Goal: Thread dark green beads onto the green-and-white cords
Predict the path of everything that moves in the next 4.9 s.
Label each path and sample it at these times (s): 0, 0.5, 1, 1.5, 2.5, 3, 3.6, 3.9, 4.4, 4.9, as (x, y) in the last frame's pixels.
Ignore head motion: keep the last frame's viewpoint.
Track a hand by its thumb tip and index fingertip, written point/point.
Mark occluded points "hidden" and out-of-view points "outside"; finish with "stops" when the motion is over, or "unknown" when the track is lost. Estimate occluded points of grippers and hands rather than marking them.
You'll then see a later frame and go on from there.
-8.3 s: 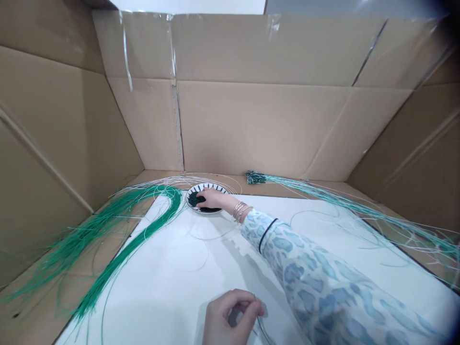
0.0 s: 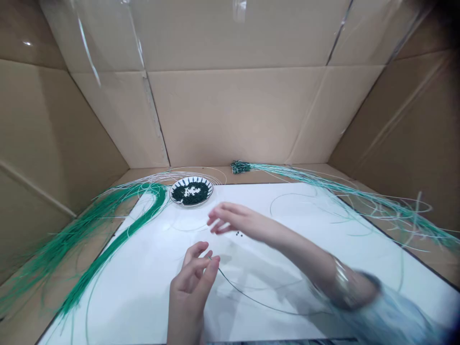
green-and-white cord pair: (241, 291) (298, 286) (291, 257) (293, 260) (285, 265) (296, 265) (287, 266) (284, 267) (287, 264) (298, 265)
left hand: (216, 259)/(217, 273) (285, 253)/(279, 271) (295, 254)/(289, 264) (296, 253)/(289, 265) (290, 255)/(282, 269) (301, 257)/(293, 266) (290, 256)/(283, 269) (289, 256)/(281, 270) (292, 255)/(283, 266) (305, 258)/(292, 267)
right hand: (209, 207)/(210, 220) (287, 254)/(278, 272) (293, 255)/(295, 274) (293, 258)/(299, 277) (283, 267)/(292, 283) (295, 271)/(303, 283) (288, 268)/(294, 286) (284, 269)/(291, 287) (284, 268)/(288, 271) (297, 270)/(304, 280)

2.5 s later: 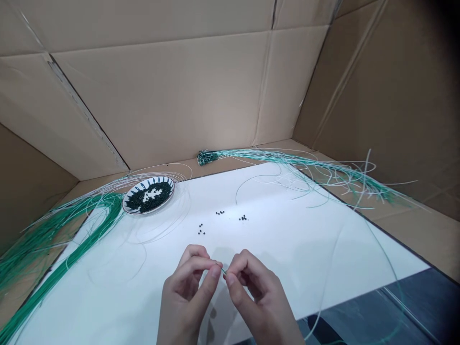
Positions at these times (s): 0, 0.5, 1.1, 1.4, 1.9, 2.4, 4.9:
green-and-white cord pair: (224, 272) (236, 268) (225, 273) (223, 274) (226, 269) (237, 269) (229, 268)
left hand: (224, 262)/(222, 277) (235, 261)/(233, 270) (225, 263)/(222, 277) (222, 263)/(220, 278) (226, 261)/(224, 272) (239, 261)/(233, 271) (221, 271)/(225, 276)
right hand: (220, 275)/(233, 289) (235, 276)/(244, 287) (225, 276)/(234, 293) (223, 276)/(232, 295) (223, 275)/(229, 276) (237, 275)/(244, 283) (226, 269)/(234, 284)

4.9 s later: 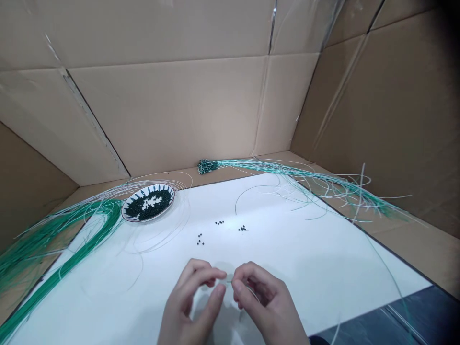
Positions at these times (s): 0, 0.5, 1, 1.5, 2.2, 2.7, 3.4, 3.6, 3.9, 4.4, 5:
green-and-white cord pair: (231, 281) (258, 280) (255, 278) (255, 279) (255, 279) (207, 312) (186, 333) (182, 338) (177, 341) (174, 337) (166, 340)
small bunch of dark green beads: (200, 241) (201, 242) (204, 243) (225, 261) (228, 266) (185, 305) (149, 327) (151, 329) (151, 330) (143, 336) (132, 339)
left hand: (223, 284)/(227, 289) (199, 243)/(206, 241) (201, 248)/(208, 246) (221, 260)/(227, 265) (229, 264)/(231, 271) (187, 300)/(189, 308) (160, 320)/(161, 333) (162, 322)/(159, 335) (158, 326)/(154, 338) (153, 332)/(152, 344) (145, 328)/outside
right hand: (229, 281)/(236, 298) (245, 275)/(252, 289) (245, 271)/(248, 283) (244, 269)/(246, 283) (245, 270)/(246, 285) (192, 305)/(197, 316) (170, 328)/outside (165, 328)/outside (161, 330)/outside (157, 327)/(156, 344) (153, 338)/outside

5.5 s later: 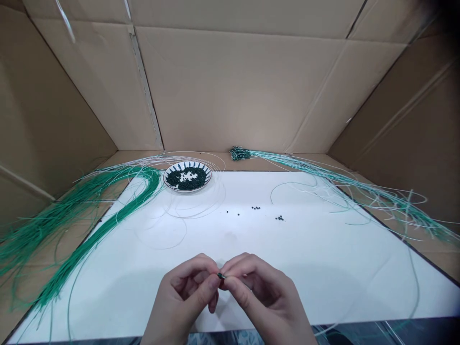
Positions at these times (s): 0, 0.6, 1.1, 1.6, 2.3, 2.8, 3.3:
green-and-white cord pair: (243, 283) (222, 287) (217, 293) (233, 305) (252, 321) (255, 302) (250, 304)
small bunch of dark green beads: (221, 277) (224, 287) (216, 291) (216, 294) (221, 302) (222, 291) (237, 292)
left hand: (226, 273)/(221, 282) (221, 278)/(217, 274) (217, 283)/(211, 283) (215, 289)/(211, 291) (223, 302)/(218, 301) (222, 285)/(220, 293) (220, 272)/(213, 280)
right hand: (226, 277)/(226, 288) (227, 288)/(232, 306) (219, 291)/(226, 314) (222, 296)/(224, 315) (225, 304)/(229, 327) (223, 294)/(221, 296) (218, 311)/(223, 273)

